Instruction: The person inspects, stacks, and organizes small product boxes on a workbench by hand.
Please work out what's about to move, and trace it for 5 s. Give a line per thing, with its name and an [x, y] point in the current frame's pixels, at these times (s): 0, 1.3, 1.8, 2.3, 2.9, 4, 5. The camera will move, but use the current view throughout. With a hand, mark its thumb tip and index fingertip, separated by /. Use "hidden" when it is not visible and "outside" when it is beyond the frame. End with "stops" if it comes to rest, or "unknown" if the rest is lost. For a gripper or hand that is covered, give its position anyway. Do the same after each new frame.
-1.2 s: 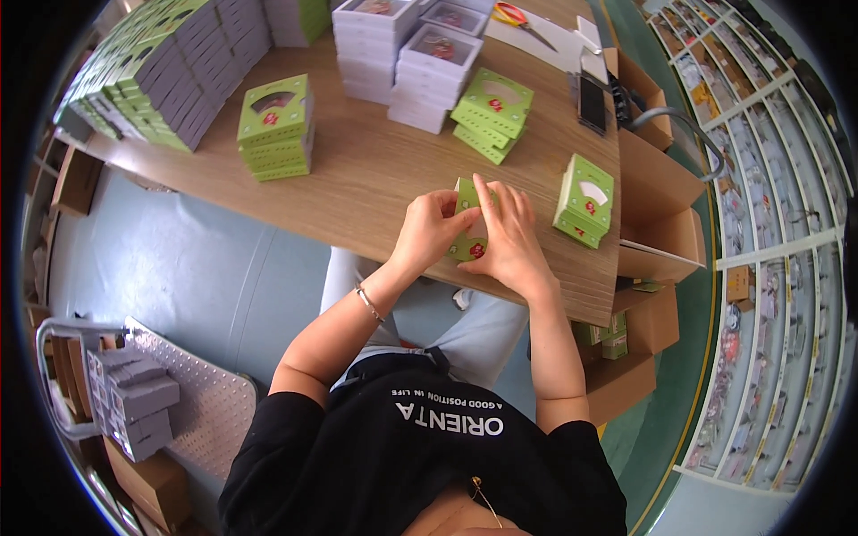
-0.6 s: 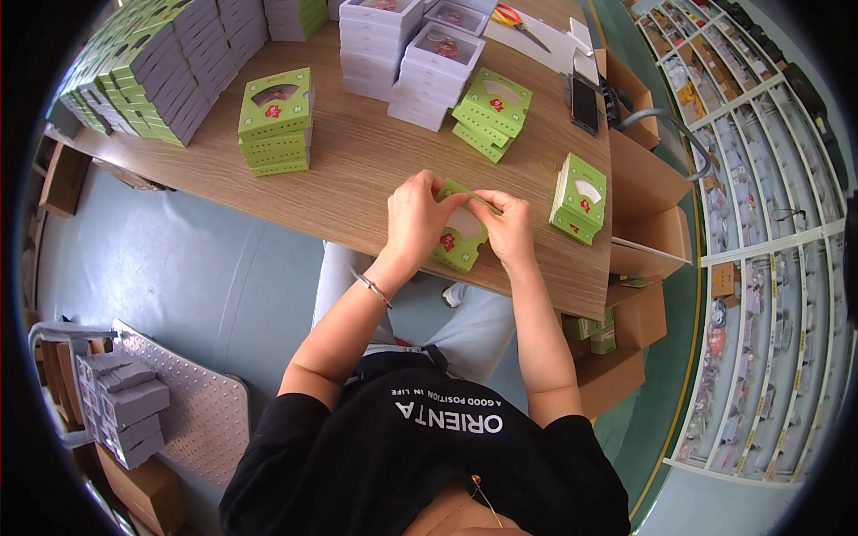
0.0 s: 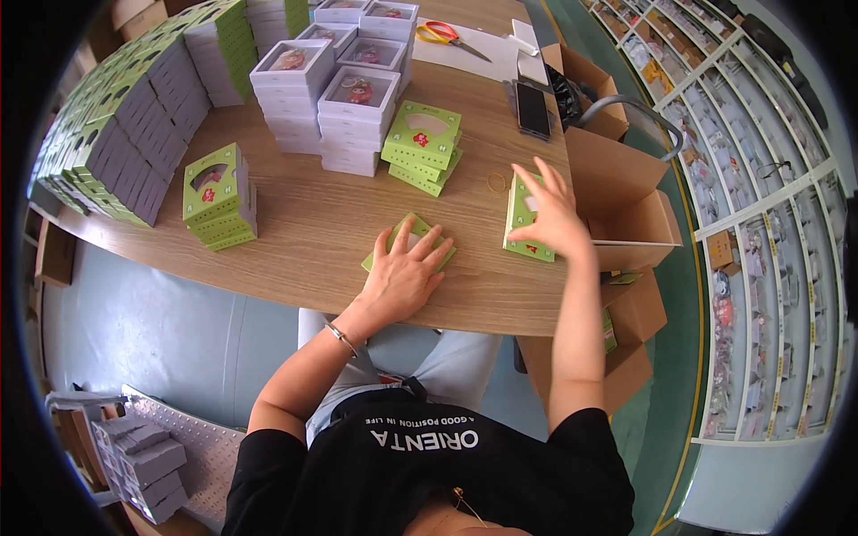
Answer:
green windowed box sleeve: [409, 247] [425, 127] [425, 127] [425, 127] hidden hidden hidden
green windowed box sleeve: [531, 214] [404, 275] [425, 269] [420, 253] [431, 120] stops
green windowed box sleeve: hidden [531, 217] [531, 217] [531, 217] [545, 217] [391, 292] [472, 198]
left hand: [441, 276]/[446, 235] [415, 260]/[413, 262] [417, 252]/[407, 237] [450, 280]/[447, 234] [462, 139]/[462, 100] [401, 253]/[399, 253] [460, 230]/[484, 195]
right hand: [509, 240]/[514, 169] [409, 312]/[399, 232] [426, 252]/[426, 231] [499, 237]/[510, 173] [525, 251]/[552, 171] [411, 268]/[415, 243] [533, 252]/[539, 180]

